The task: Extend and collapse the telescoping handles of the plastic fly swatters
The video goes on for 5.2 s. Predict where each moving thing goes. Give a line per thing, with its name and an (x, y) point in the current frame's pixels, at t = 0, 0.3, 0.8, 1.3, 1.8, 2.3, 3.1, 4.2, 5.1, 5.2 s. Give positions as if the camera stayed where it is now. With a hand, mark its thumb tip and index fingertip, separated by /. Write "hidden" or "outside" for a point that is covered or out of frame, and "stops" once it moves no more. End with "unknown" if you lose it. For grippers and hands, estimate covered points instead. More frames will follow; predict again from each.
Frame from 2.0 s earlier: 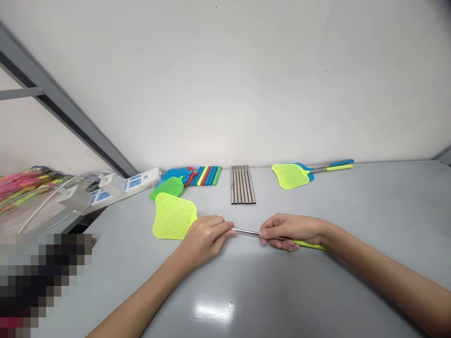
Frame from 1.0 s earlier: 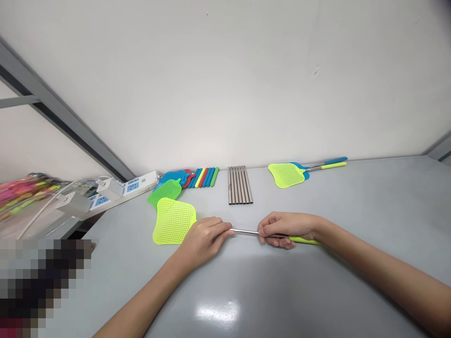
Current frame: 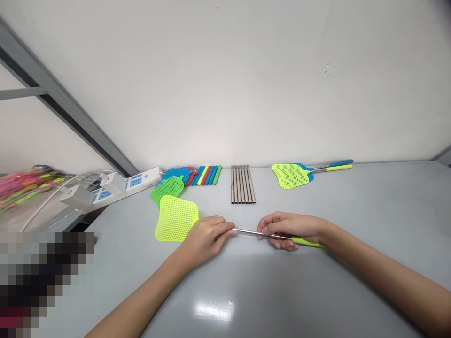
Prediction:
neon yellow telescoping fly swatter: (178, 219) (178, 218) (177, 215) (176, 215) (167, 222) (164, 227) (156, 225) (155, 222) (158, 227) (157, 228)
left hand: (234, 232)/(236, 231) (234, 232)/(236, 230) (232, 231)/(235, 229) (246, 237)/(255, 231) (248, 243)/(244, 249) (252, 245)/(242, 248) (251, 245)/(235, 246) (253, 242)/(230, 243) (249, 244)/(244, 249) (250, 246)/(244, 250)

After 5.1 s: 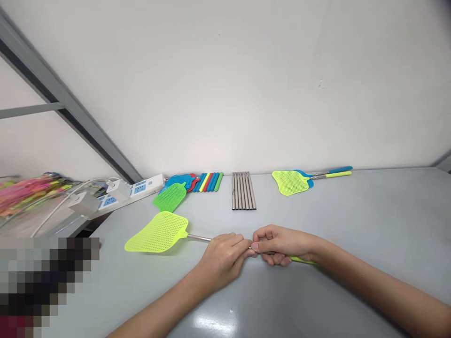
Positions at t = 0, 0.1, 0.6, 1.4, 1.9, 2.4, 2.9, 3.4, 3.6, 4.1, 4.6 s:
neon yellow telescoping fly swatter: (162, 233) (161, 234) (160, 229) (163, 230) (161, 229) (163, 230) (159, 228) (158, 227) (157, 225) (155, 237) (159, 233)
left hand: (250, 251)/(246, 256) (252, 253)/(245, 257) (255, 254)/(238, 256) (249, 251)/(242, 257) (250, 253)/(244, 256) (245, 252)/(243, 260) (251, 254)/(239, 258) (252, 252)/(233, 255) (250, 251)/(232, 253) (250, 255)/(238, 262) (250, 250)/(239, 258)
right hand: (254, 249)/(261, 254) (254, 248)/(262, 255) (252, 248)/(262, 255) (256, 251)/(263, 257) (255, 250)/(259, 259) (254, 249)/(262, 263) (254, 248)/(262, 261) (254, 248)/(263, 261) (254, 248)/(262, 259) (253, 253)/(257, 262) (256, 250)/(268, 263)

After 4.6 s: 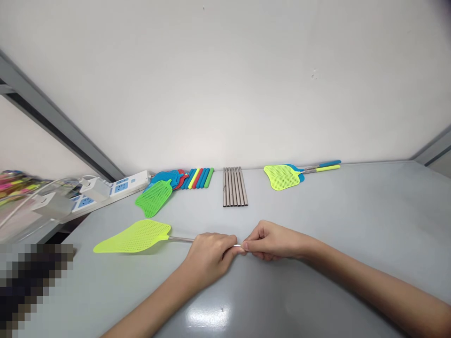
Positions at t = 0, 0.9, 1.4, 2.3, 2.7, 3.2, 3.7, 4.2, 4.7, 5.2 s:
neon yellow telescoping fly swatter: (140, 237) (133, 222) (130, 217) (140, 214) (141, 213) (133, 227) (121, 227) (119, 210) (116, 210) (115, 211)
left hand: (241, 248)/(230, 257) (233, 239)/(220, 245) (229, 236)/(215, 240) (224, 235)/(215, 236) (221, 233)/(217, 233) (241, 247)/(239, 246) (235, 242)/(231, 249) (228, 238)/(225, 244) (228, 236)/(222, 242) (226, 233)/(220, 238)
right hand: (246, 248)/(259, 260) (247, 242)/(263, 254) (246, 238)/(253, 251) (248, 236)/(247, 248) (248, 236)/(248, 249) (246, 241)/(252, 254) (244, 242)/(260, 256) (242, 240)/(259, 256) (243, 239)/(245, 254) (245, 238)/(247, 252)

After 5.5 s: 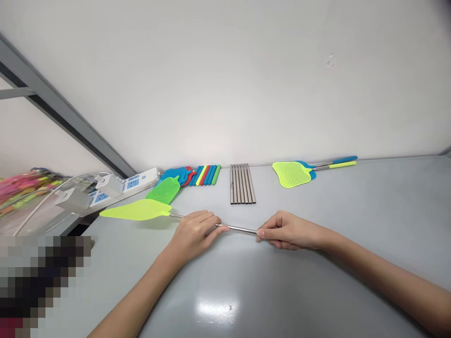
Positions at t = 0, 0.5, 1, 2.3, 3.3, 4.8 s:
neon yellow telescoping fly swatter: (142, 210) (146, 208) (148, 206) (131, 202) (115, 196) (99, 205)
left hand: (226, 227)/(219, 229) (226, 229)/(223, 229) (225, 228)/(231, 224) (243, 237)/(232, 239) (229, 226)/(217, 230) (215, 221)/(199, 223)
right hand: (260, 236)/(262, 246) (260, 236)/(261, 244) (260, 235)/(259, 242) (254, 239)/(269, 253) (258, 235)/(273, 248) (267, 227)/(287, 236)

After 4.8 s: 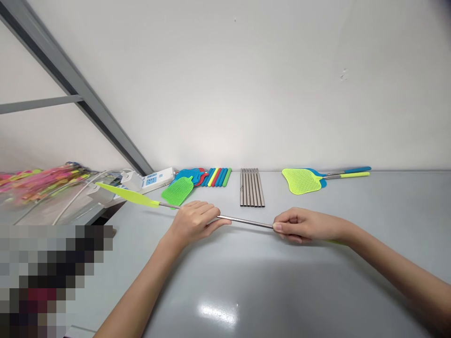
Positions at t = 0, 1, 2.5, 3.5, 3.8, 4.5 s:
neon yellow telescoping fly swatter: (133, 196) (135, 198) (143, 199) (150, 203) (149, 202) (155, 200)
left hand: (227, 220)/(212, 221) (224, 222)/(201, 224) (221, 219)/(198, 223) (223, 221)/(206, 223) (222, 220)/(207, 224) (225, 220)/(225, 220)
right hand: (277, 229)/(296, 240) (275, 238)/(290, 250) (283, 239)/(298, 252) (286, 236)/(294, 251) (287, 237)/(295, 252) (286, 238)/(285, 250)

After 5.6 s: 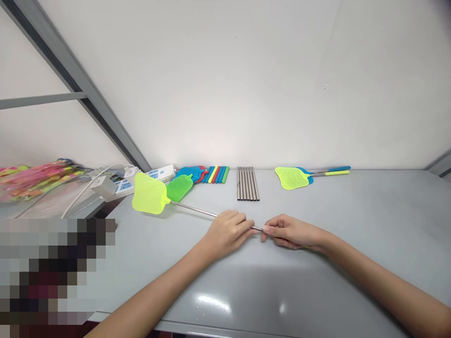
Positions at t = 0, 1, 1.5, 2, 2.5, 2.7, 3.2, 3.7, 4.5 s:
neon yellow telescoping fly swatter: (150, 194) (143, 190) (141, 189) (138, 191) (132, 192) (139, 196) (131, 192) (126, 199) (124, 183)
left hand: (253, 232)/(252, 227) (252, 227)/(241, 229) (250, 226)/(238, 227) (247, 223)/(235, 225) (243, 223)/(231, 225) (244, 225)/(235, 227) (242, 222)/(233, 222) (258, 236)/(249, 235) (257, 236)/(241, 233)
right hand: (265, 228)/(266, 244) (263, 228)/(272, 242) (266, 228)/(276, 242) (269, 227)/(281, 240) (271, 229)/(283, 240) (273, 228)/(276, 244) (276, 229)/(272, 238) (265, 234)/(266, 247) (263, 230)/(276, 246)

